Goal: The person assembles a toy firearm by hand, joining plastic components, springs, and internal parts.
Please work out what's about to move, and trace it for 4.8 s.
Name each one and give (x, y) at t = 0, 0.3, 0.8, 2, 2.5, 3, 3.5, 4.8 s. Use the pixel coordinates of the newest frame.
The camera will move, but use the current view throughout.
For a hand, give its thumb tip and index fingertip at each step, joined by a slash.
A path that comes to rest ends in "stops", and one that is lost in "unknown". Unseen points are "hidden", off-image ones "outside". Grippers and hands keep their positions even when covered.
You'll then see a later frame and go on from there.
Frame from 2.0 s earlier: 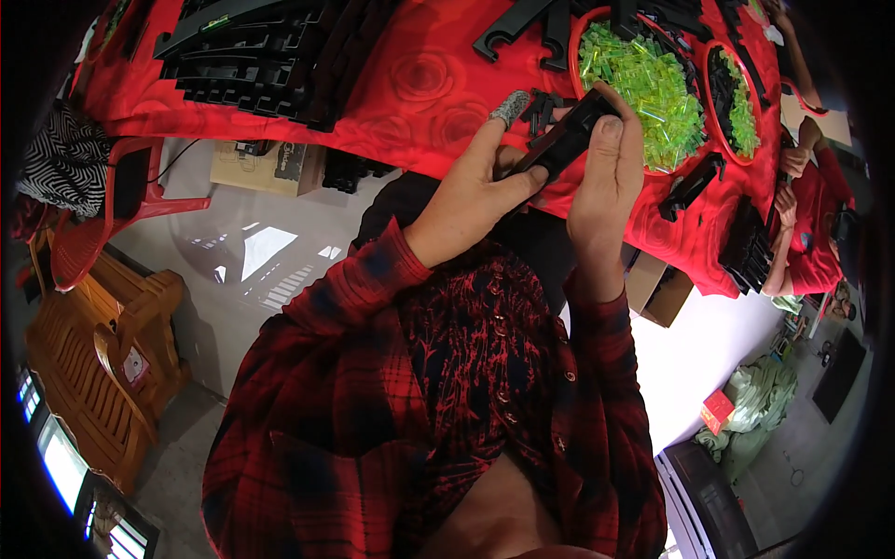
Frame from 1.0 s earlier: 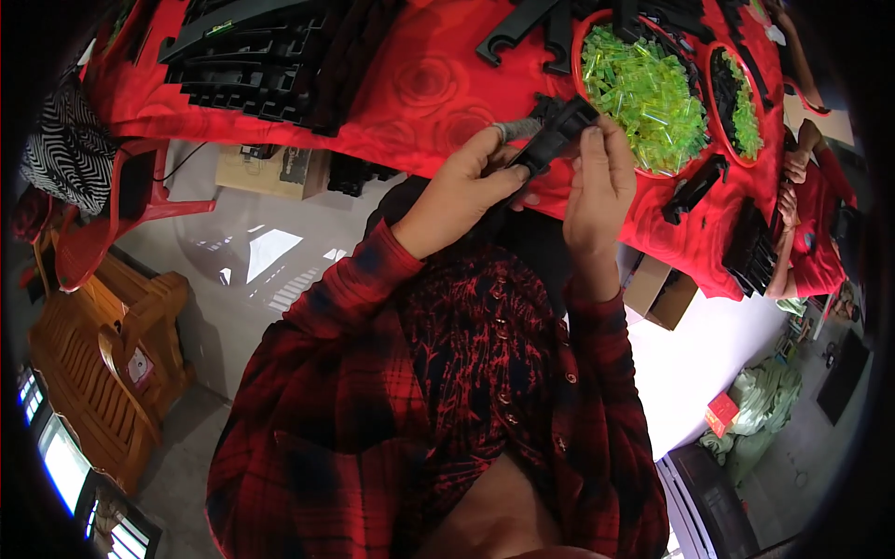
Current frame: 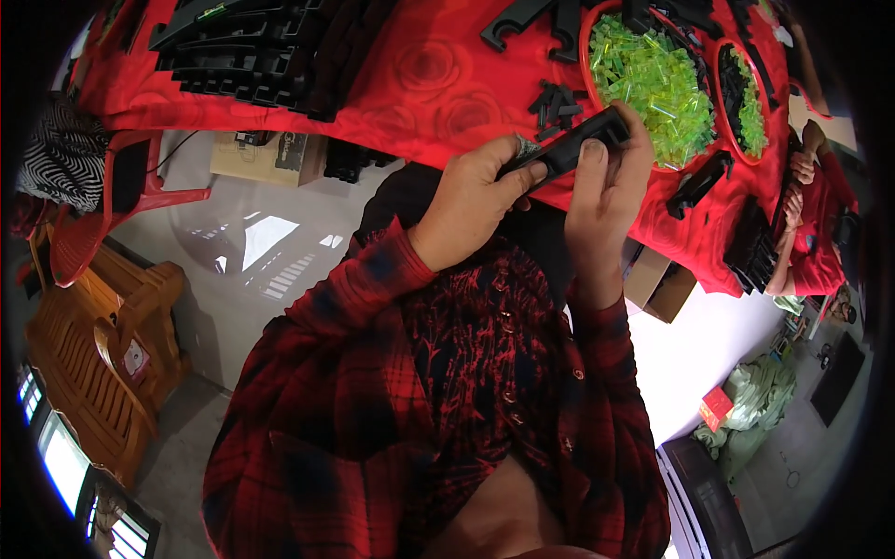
black plastic spirit-level frame: (548, 162) (543, 158) (545, 161) (498, 115) (505, 118) (506, 99) (506, 109) (502, 113)
left hand: (540, 168)/(537, 171) (538, 168)/(541, 169) (511, 113)/(556, 158) (482, 125)/(466, 82) (518, 168)/(526, 108) (491, 144)/(510, 121) (496, 137)/(504, 103) (491, 128)/(476, 104)
right hand: (594, 143)/(615, 105) (597, 130)/(608, 99) (612, 121)/(616, 89) (570, 129)/(566, 105) (515, 124)/(534, 88) (518, 136)/(542, 93) (531, 131)/(552, 92) (622, 99)/(616, 81)

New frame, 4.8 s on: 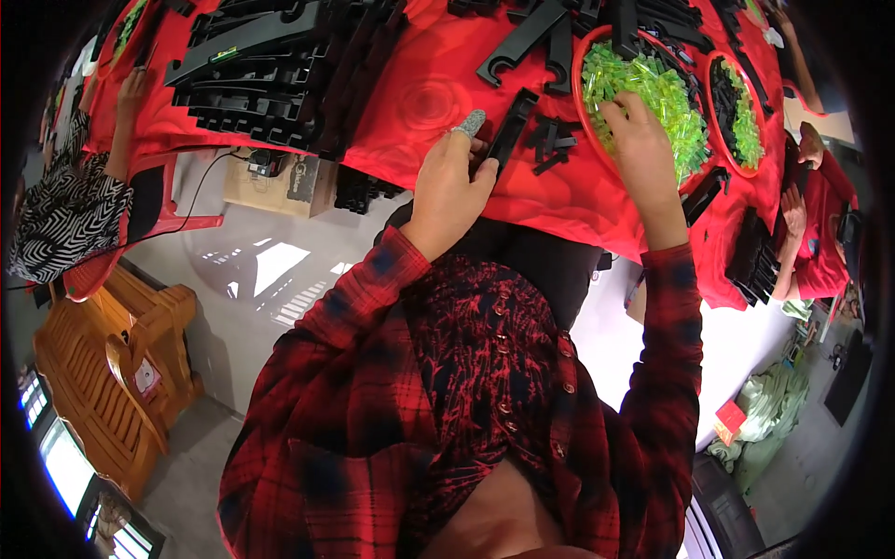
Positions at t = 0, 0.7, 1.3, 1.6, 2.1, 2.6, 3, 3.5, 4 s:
black plastic spirit-level frame: (501, 148) (497, 148) (500, 152) (499, 152) (499, 153) (498, 154) (498, 159) (495, 162) (504, 166)
small green bubble vial: hidden hidden (517, 138) (512, 140) (512, 141) (509, 143) (508, 142) (518, 135) (574, 144)
left hand: (491, 163)/(477, 140) (490, 164)/(476, 128) (489, 163)/(480, 118) (490, 164)/(481, 123) (491, 164)/(479, 122) (495, 166)/(478, 148) (490, 169)/(475, 119) (459, 180)/(461, 142) (490, 195)/(520, 192)
right hand: (616, 127)/(609, 110) (637, 105)/(637, 84) (524, 147)/(519, 130) (522, 144)/(512, 133) (530, 143)/(514, 135) (528, 145)/(508, 136) (533, 146)/(508, 133) (529, 141)/(519, 127) (581, 150)/(580, 136)

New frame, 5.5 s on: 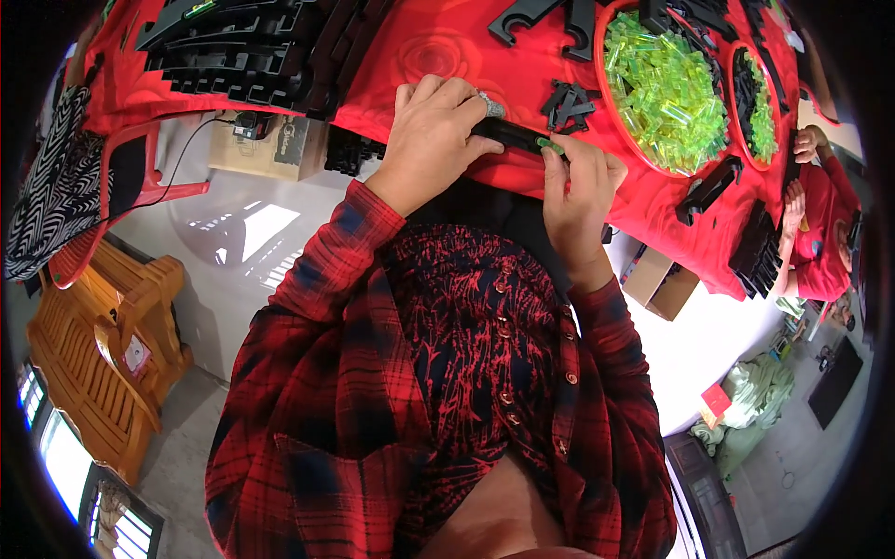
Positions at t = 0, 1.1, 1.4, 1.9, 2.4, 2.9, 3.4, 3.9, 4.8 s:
black plastic spirit-level frame: (520, 137) (521, 144) (520, 141) (521, 140) (523, 142) (515, 138) (506, 135) (522, 140) (535, 156)
small green bubble vial: (550, 145) (544, 147) (546, 145) (547, 147) (545, 148) (531, 139) (520, 138) (549, 133) (549, 151)
left hand: (493, 146)/(487, 113) (496, 153)/(486, 125) (495, 153)/(482, 123) (495, 152)/(482, 120) (495, 151)/(485, 123) (495, 149)/(478, 126) (493, 150)/(481, 124) (493, 150)/(478, 121) (509, 181)/(496, 126)
right hand: (548, 153)/(555, 140) (541, 152)/(550, 144) (544, 153)/(552, 143) (544, 155)/(553, 145) (541, 154)/(549, 146) (529, 146)/(536, 135) (516, 143)/(523, 132) (553, 143)/(562, 129) (696, 94)/(714, 94)

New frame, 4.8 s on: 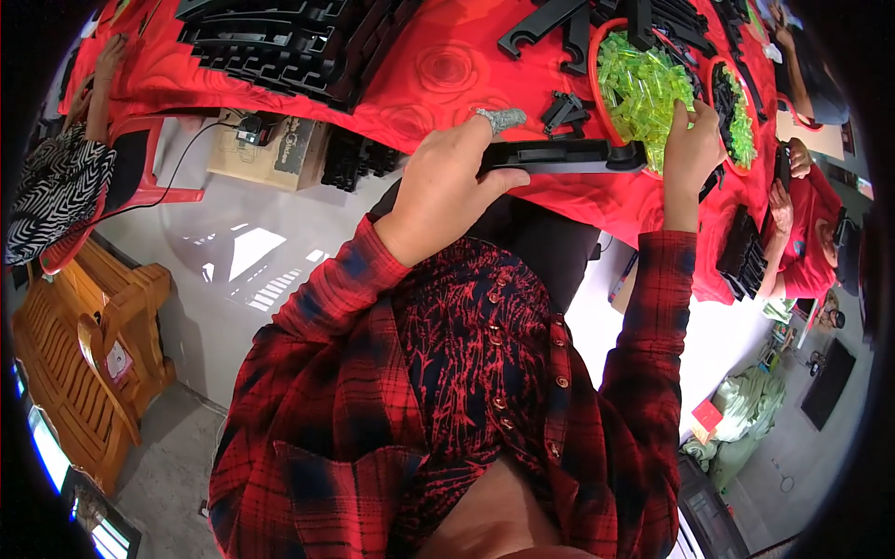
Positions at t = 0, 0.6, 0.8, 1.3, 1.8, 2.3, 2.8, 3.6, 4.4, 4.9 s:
black plastic spirit-level frame: (538, 157) (543, 164) (544, 168) (549, 204) (538, 219) (534, 227) (530, 230) (524, 217) stops
left hand: (516, 177)/(505, 126) (500, 143)/(530, 164) (500, 150)/(531, 180) (532, 230)/(524, 194) (516, 258)/(509, 218) (524, 303)/(525, 250) (517, 302)/(524, 254) (502, 233)/(521, 229) (498, 231)/(504, 226) (497, 229)/(504, 218)
right hand: (679, 104)/(695, 104) (657, 142)/(655, 128) (641, 162)/(631, 139) (590, 214)/(582, 194) (537, 227)/(556, 197) (528, 241)/(554, 209) (528, 244)/(544, 220) (523, 254)/(560, 213) (517, 245)/(540, 218) unknown

